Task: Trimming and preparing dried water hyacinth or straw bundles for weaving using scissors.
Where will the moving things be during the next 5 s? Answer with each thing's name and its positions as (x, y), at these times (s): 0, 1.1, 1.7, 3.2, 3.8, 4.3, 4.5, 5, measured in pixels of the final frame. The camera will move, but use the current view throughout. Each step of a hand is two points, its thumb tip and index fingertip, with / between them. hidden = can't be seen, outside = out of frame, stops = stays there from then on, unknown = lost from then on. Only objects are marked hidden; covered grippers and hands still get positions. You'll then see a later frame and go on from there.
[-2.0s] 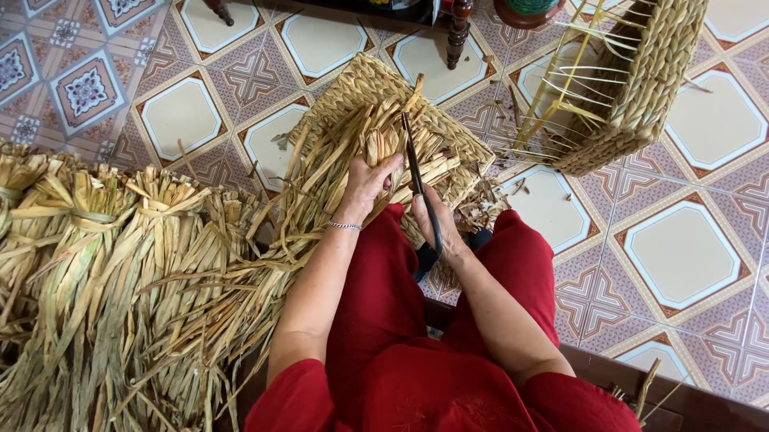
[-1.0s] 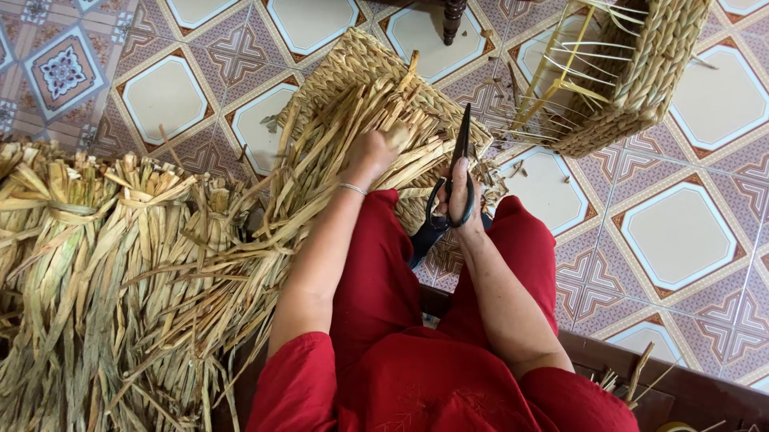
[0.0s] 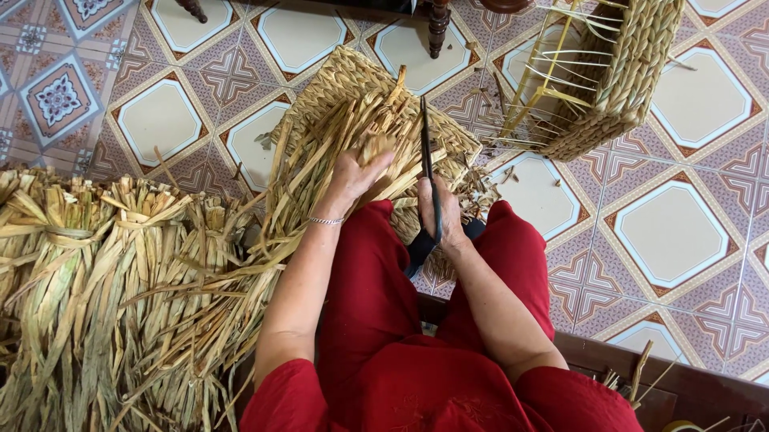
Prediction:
large black scissors: (429, 170) (452, 175) (420, 177) (473, 172) (400, 189) (398, 189) (399, 190) (446, 173)
bundle of dried water hyacinth stalks: (371, 150) (374, 140) (377, 136) (369, 151) (349, 138) (351, 141) (356, 144) (368, 140)
left hand: (390, 157)/(391, 149) (396, 149)/(388, 155) (399, 152)/(393, 140) (391, 161)/(384, 163) (368, 154)/(361, 146) (373, 153)/(366, 144) (378, 159)/(372, 151) (385, 158)/(376, 154)
right hand: (424, 179)/(425, 179) (457, 171)/(435, 184) (419, 184)/(411, 190) (484, 165)/(457, 178) (399, 195)/(402, 192) (393, 198)/(401, 198) (392, 197)/(401, 202) (447, 169)/(425, 181)

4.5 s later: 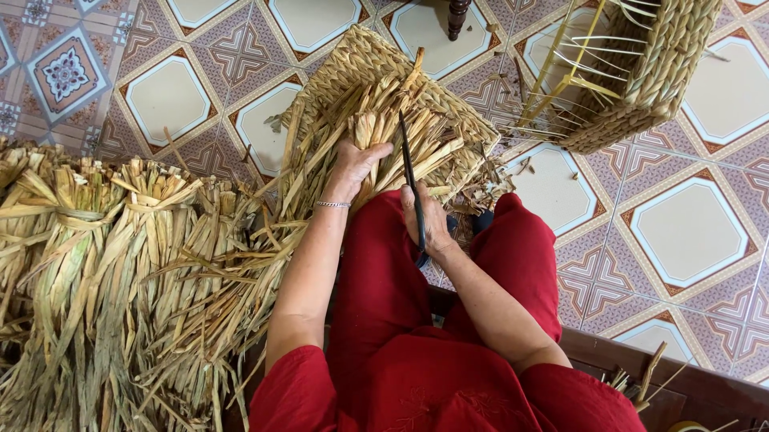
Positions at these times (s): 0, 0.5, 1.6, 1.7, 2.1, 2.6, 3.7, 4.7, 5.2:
large black scissors: (411, 181) (461, 165) (471, 141) (468, 142) (429, 164) (421, 170) (463, 161) (433, 168) (435, 165)
bundle of dried water hyacinth stalks: (368, 132) (380, 128) (415, 148) (417, 147) (379, 121) (384, 127) (393, 119) stops
left hand: (390, 148)/(384, 140) (397, 148)/(388, 143) (429, 157)/(421, 152) (428, 158)/(418, 144) (402, 133)/(396, 121) (408, 141)/(402, 131) (407, 129)/(391, 138) (417, 138)/(414, 131) (416, 140)/(413, 135)
right hand: (404, 188)/(412, 193) (462, 161)/(438, 172) (435, 160)/(454, 136) (434, 161)/(451, 138) (429, 172)/(421, 164) (415, 180)/(416, 179) (463, 159)/(447, 173) (425, 178)/(433, 173) (433, 172)/(431, 180)

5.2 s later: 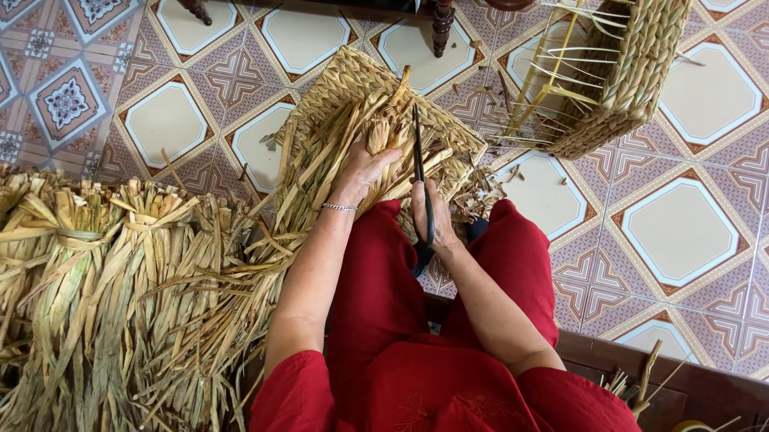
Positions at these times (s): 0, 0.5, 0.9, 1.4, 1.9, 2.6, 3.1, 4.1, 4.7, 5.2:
large black scissors: (421, 175) (448, 166) (431, 177) (428, 175) (426, 172) (447, 171) (440, 173) (423, 177) (410, 196) (411, 193)
bundle of dried water hyacinth stalks: (381, 136) (354, 128) (353, 113) (364, 123) (376, 138) (382, 124) (382, 126) (383, 133) (336, 115) (353, 123)
left hand: (400, 153)/(397, 148) (376, 132)/(365, 119) (359, 133)/(355, 128) (370, 147)/(364, 148) (393, 160)/(386, 149) (381, 147)/(378, 143) (386, 145)/(380, 141) (403, 152)/(401, 137) (342, 132)/(341, 127) (352, 141)/(350, 141)
right hand: (418, 182)/(418, 190) (449, 165)/(428, 179) (429, 174)/(420, 195) (427, 177)/(419, 194) (422, 178)/(422, 180) (451, 166)/(433, 185) (438, 170)/(426, 188) (416, 181)/(420, 184) (403, 195)/(414, 215) (403, 195)/(413, 211)

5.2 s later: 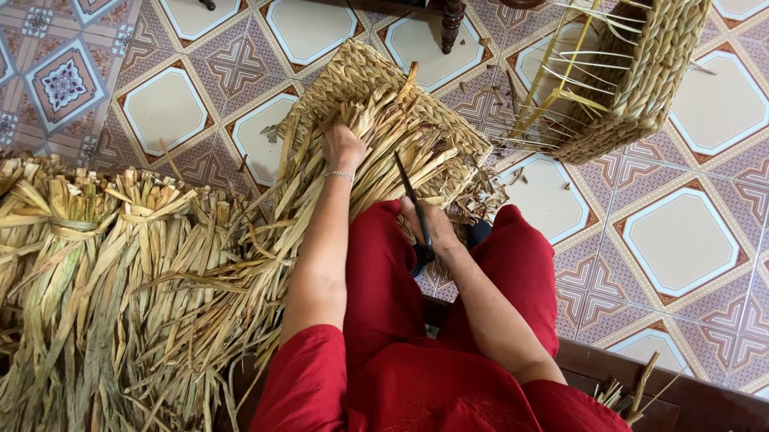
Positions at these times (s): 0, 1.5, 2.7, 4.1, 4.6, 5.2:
large black scissors: (412, 197) (376, 168) (423, 153) (409, 176) (401, 191) (415, 167)
bundle of dried water hyacinth stalks: (356, 122) (317, 165) (347, 136) (326, 153) (344, 116) (360, 123)
left hand: (354, 140)/(352, 140) (335, 141)/(329, 129) (371, 153)/(358, 130) (340, 130)/(327, 112) (350, 133)/(346, 132) (380, 141)/(370, 125)
right hand: (404, 199)/(413, 215) (376, 189)/(375, 155) (436, 158)/(412, 184) (404, 182)/(407, 187) (392, 193)/(403, 205) (417, 173)/(415, 158)

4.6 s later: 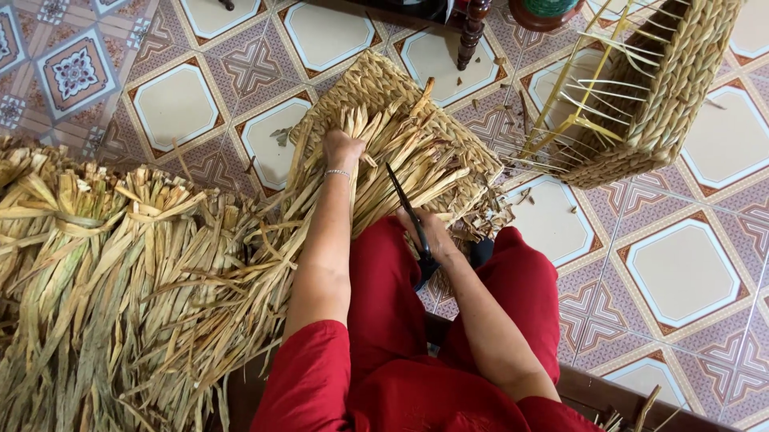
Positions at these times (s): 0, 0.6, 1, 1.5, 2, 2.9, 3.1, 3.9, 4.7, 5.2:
large black scissors: (408, 210) (425, 187) (427, 187) (425, 181) (381, 180) (377, 174) (378, 171) (367, 172) stops
bundle of dried water hyacinth stalks: (353, 130) (372, 141) (380, 148) (366, 144) (311, 179) (47, 285) (147, 270) (204, 219) (380, 156) (483, 91)
left hand: (358, 146)/(354, 145) (390, 160)/(382, 144) (400, 170)/(396, 155) (392, 161)/(379, 137) (338, 149)/(314, 112) outside (145, 212)/(117, 172) (216, 97)/(216, 109) (354, 181)/(287, 73) (320, 290)/(304, 231)
right hand: (400, 212)/(409, 224) (427, 195)/(424, 178) (422, 197)/(431, 178) (417, 190)/(428, 177) (400, 202)/(383, 177) (399, 197)/(382, 175) (394, 191)/(383, 168) (395, 191)/(376, 170) (381, 121)/(389, 90) outside

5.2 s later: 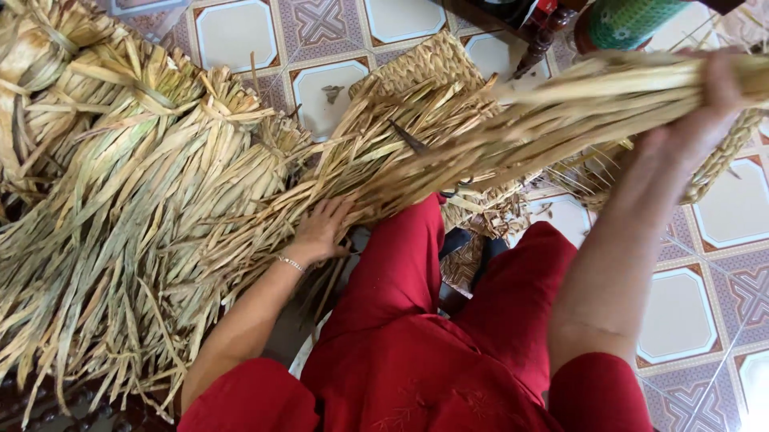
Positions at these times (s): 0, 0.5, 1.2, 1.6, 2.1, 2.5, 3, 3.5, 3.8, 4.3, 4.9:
large black scissors: (417, 145) (417, 145) (417, 145) (424, 155) (431, 164) (460, 185) (530, 277) (520, 277) (554, 287) (560, 313) (557, 291)
bundle of dried water hyacinth stalks: (565, 114) (746, 83) (570, 57) (396, 39) outside (277, 11) (376, 55) (436, 89) (451, 97) (410, 74) (390, 77)
left hand: (348, 257)/(350, 198) (347, 228)/(356, 182) (576, 163)/(592, 115) (438, 21)/(429, 8) outside outside (369, 37)/(358, 20) (437, 74)/(430, 61) (460, 88)/(451, 74) (393, 28)/(376, 38) (364, 30)/(360, 38)
right hand: (716, 55)/(730, 43) outside (527, 62)/(571, 13) (558, 78)/(548, 78) (441, 193)/(444, 175) (454, 213)/(477, 196) (567, 328)/(506, 265) (529, 318)/(498, 309) (547, 324)/(538, 282) (557, 349)/(549, 302) (571, 321)/(538, 274)

